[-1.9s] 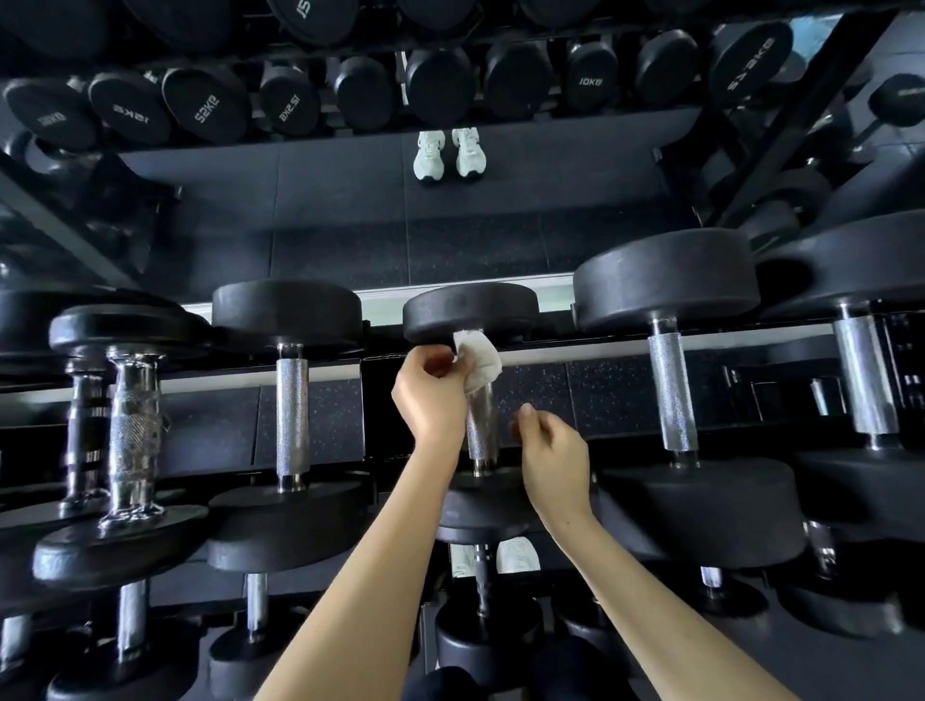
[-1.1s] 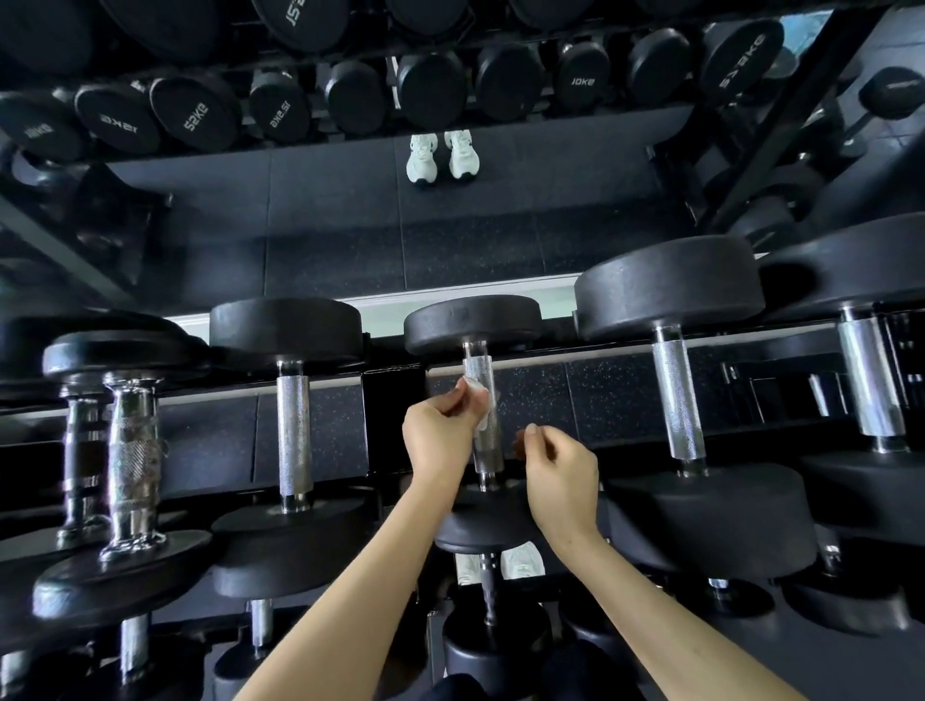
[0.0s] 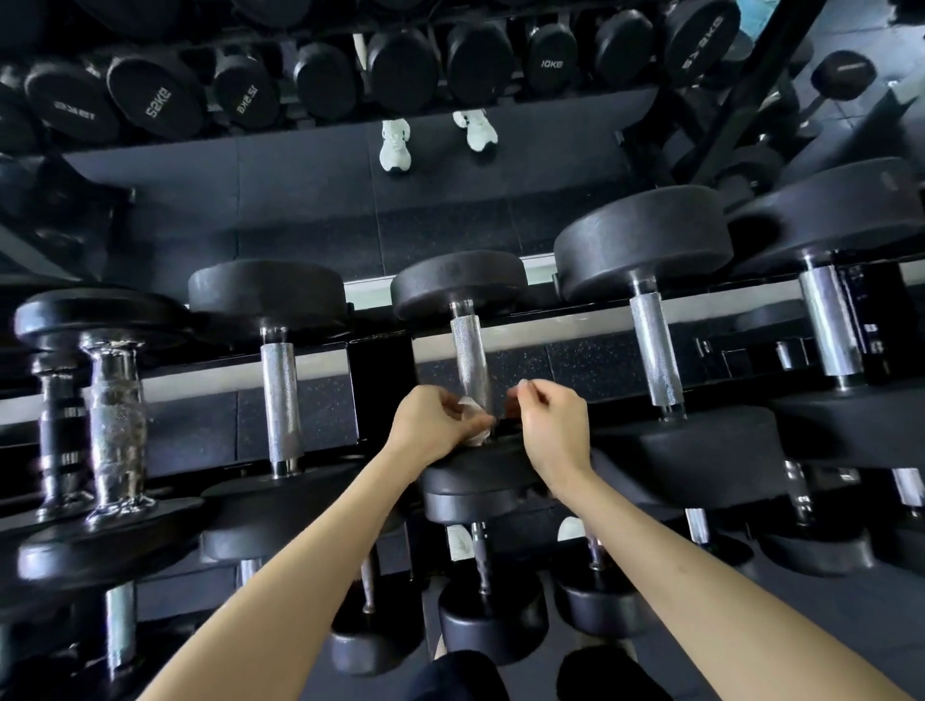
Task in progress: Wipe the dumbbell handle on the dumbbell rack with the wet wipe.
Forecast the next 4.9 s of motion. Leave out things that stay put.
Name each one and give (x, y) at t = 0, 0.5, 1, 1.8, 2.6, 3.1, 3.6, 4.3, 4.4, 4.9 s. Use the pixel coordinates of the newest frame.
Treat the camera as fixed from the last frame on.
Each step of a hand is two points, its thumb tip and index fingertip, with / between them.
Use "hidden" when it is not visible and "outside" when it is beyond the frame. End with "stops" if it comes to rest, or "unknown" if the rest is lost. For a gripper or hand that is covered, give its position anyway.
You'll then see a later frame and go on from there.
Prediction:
white wet wipe: (474, 422) (470, 402) (464, 421) (755, 304) (650, 331) (645, 309) (672, 373) (648, 307) (647, 303) (651, 311)
left hand: (494, 419)/(460, 424) (482, 369)/(460, 378) (486, 404)/(460, 422) (604, 290)/(616, 289) (677, 212)/(631, 175) (670, 221)/(644, 198) stops
right hand: (526, 380)/(514, 402) (529, 381)/(519, 415) (534, 375)/(515, 396) (765, 297)/(772, 306) (637, 331)/(660, 354) (638, 289)/(630, 290) (655, 392)/(716, 392) (645, 280)/(634, 297) (631, 292)/(633, 293) (641, 297)/(630, 298)

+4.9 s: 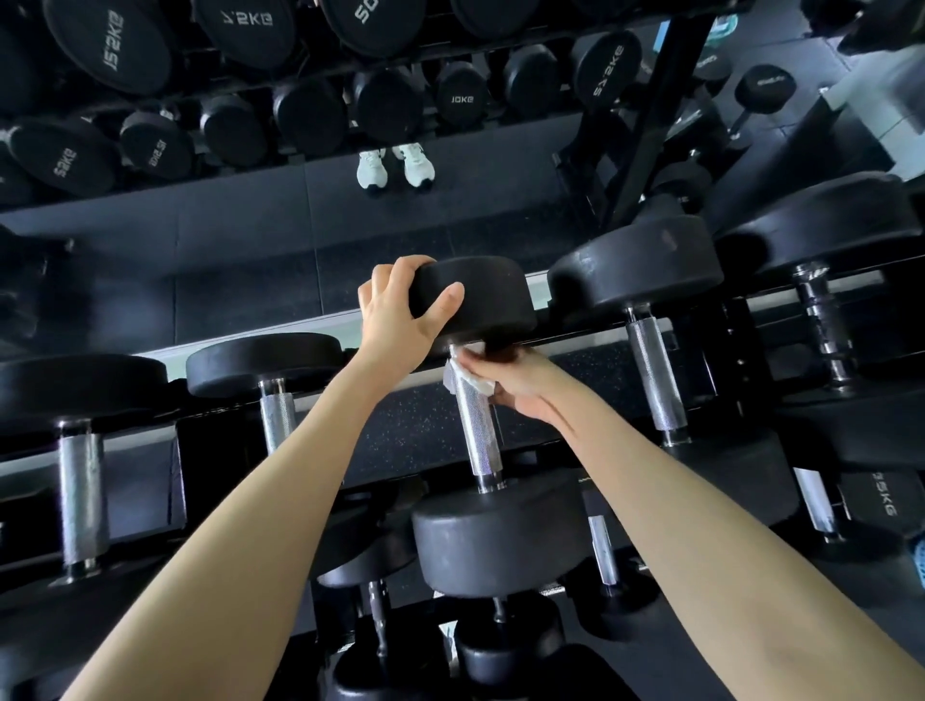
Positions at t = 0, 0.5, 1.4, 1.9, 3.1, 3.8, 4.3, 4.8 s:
white wet wipe: (467, 376) (482, 450) (481, 450) (466, 421) (475, 446) (464, 389) (479, 458) (561, 418)
left hand: (456, 285)/(436, 262) (456, 284)/(434, 263) (455, 283)/(435, 264) (436, 417)/(452, 431) (488, 433)/(483, 454) (480, 385)/(477, 395) (502, 460)/(462, 483) (586, 426)/(584, 392)
right hand: (449, 364)/(451, 362) (468, 481)/(497, 469) (469, 470)/(503, 459) (477, 406)/(471, 398) (519, 418)/(533, 471) (525, 417)/(538, 471) (526, 417)/(523, 458) (576, 399)/(569, 364)

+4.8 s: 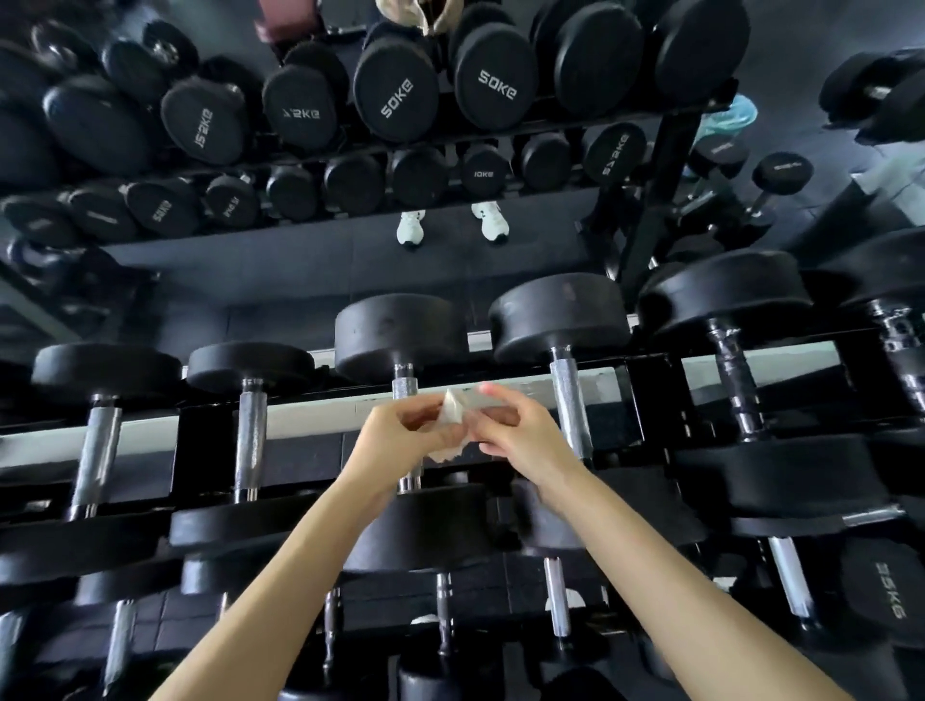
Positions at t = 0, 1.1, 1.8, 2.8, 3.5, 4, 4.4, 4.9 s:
white wet wipe: (449, 425) (562, 390) (569, 375) (575, 444) (578, 449) (562, 367) (560, 376) (576, 442)
left hand: (466, 433)/(467, 405) (547, 272)/(535, 257) (562, 276)/(556, 283) stops
right hand: (460, 409)/(472, 385) (562, 381)/(574, 370) (563, 354)/(566, 360) (571, 448)/(591, 443) (558, 440)/(585, 436) (541, 358)/(558, 365) (549, 363)/(567, 371) (556, 449)/(591, 443)

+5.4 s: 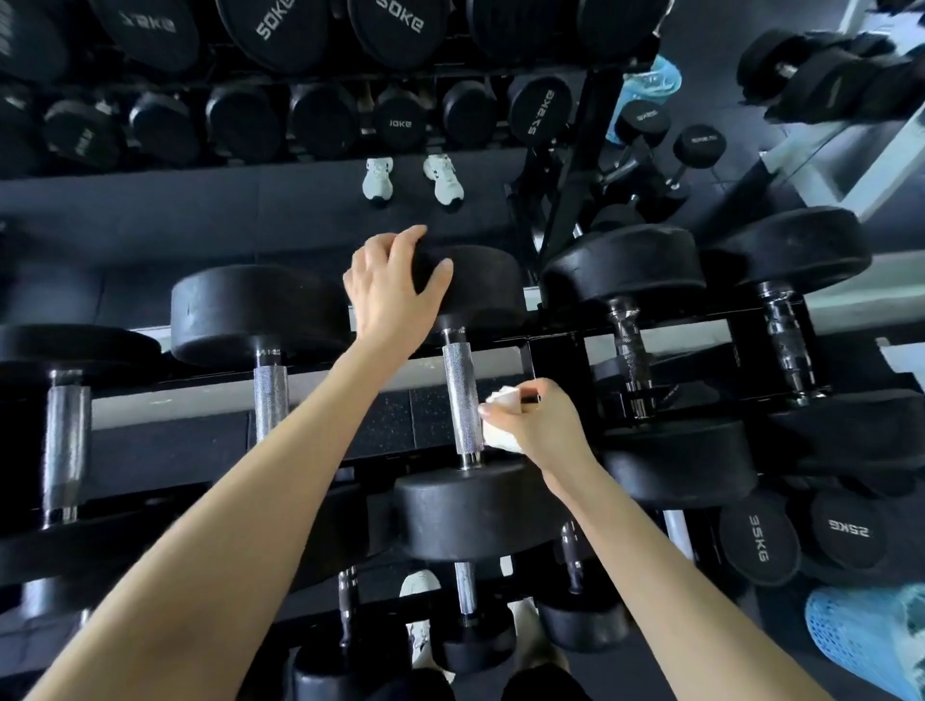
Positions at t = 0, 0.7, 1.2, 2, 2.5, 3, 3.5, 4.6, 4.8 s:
white wet wipe: (502, 419) (472, 399) (456, 347) (454, 345) (462, 374) (461, 423) (454, 458) (462, 445) (451, 454)
left hand: (440, 259)/(424, 237) (461, 380)/(461, 393) (460, 329)/(456, 355) (460, 331)/(452, 369) (449, 343)/(464, 370) (475, 399)/(468, 419) (487, 453)/(459, 445) (484, 430)/(470, 434) (474, 425)/(454, 434)
right hand: (477, 405)/(499, 402) (501, 372)/(468, 390) (511, 401)/(500, 430) (517, 400)/(508, 430) (523, 402)/(514, 433) (515, 406)/(523, 452) (516, 407)/(513, 436) (529, 407)/(514, 433) (538, 404)/(517, 428)

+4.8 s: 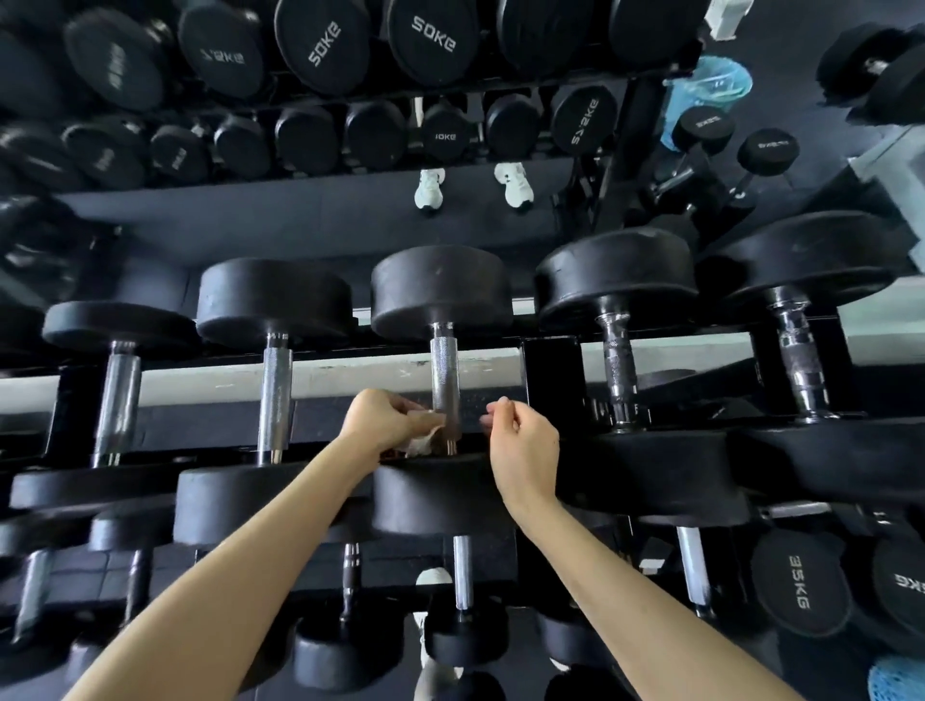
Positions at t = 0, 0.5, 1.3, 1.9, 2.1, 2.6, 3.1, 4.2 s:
white wet wipe: (425, 439) (577, 394) (639, 352) (617, 359) (617, 338) (612, 346) (621, 378) (634, 403)
left hand: (448, 415)/(431, 422) (595, 364)/(586, 363) (571, 287)/(577, 277) (625, 223)/(619, 228) (626, 236)/(619, 236) (635, 232)/(618, 237) (632, 229)/(612, 239) (632, 229)/(610, 241)
right hand: (506, 398)/(487, 420) (588, 400)/(578, 376) (640, 346)/(660, 370) (609, 345)/(614, 349) (614, 321)/(617, 320) (604, 338)/(620, 366) (610, 372)/(611, 368) (611, 406)/(630, 410)

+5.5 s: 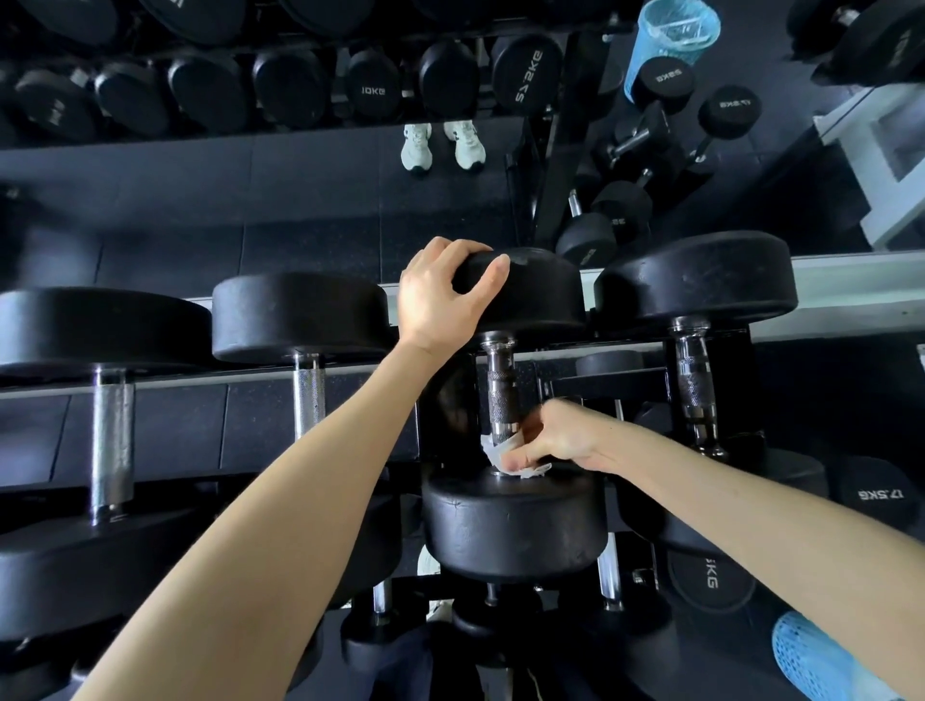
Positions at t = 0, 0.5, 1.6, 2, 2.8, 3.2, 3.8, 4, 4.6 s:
white wet wipe: (512, 455) (507, 447) (505, 399) (520, 452) (505, 424) (505, 400) (499, 396) (506, 375) (508, 373)
left hand: (501, 255)/(492, 259) (502, 253)/(492, 258) (500, 256)/(493, 262) (501, 254)/(492, 260) (502, 404)/(490, 441) (514, 368)/(502, 376) (508, 381)/(499, 380) (505, 349)/(498, 363) (509, 350)/(504, 380)
right hand: (506, 475)/(502, 457) (492, 451)/(495, 441) (490, 375)/(501, 401) (496, 444)/(541, 448) (534, 415)/(537, 381) (545, 433)/(535, 438) (553, 441)/(536, 449) (556, 439)/(542, 458) (557, 445)/(540, 457)

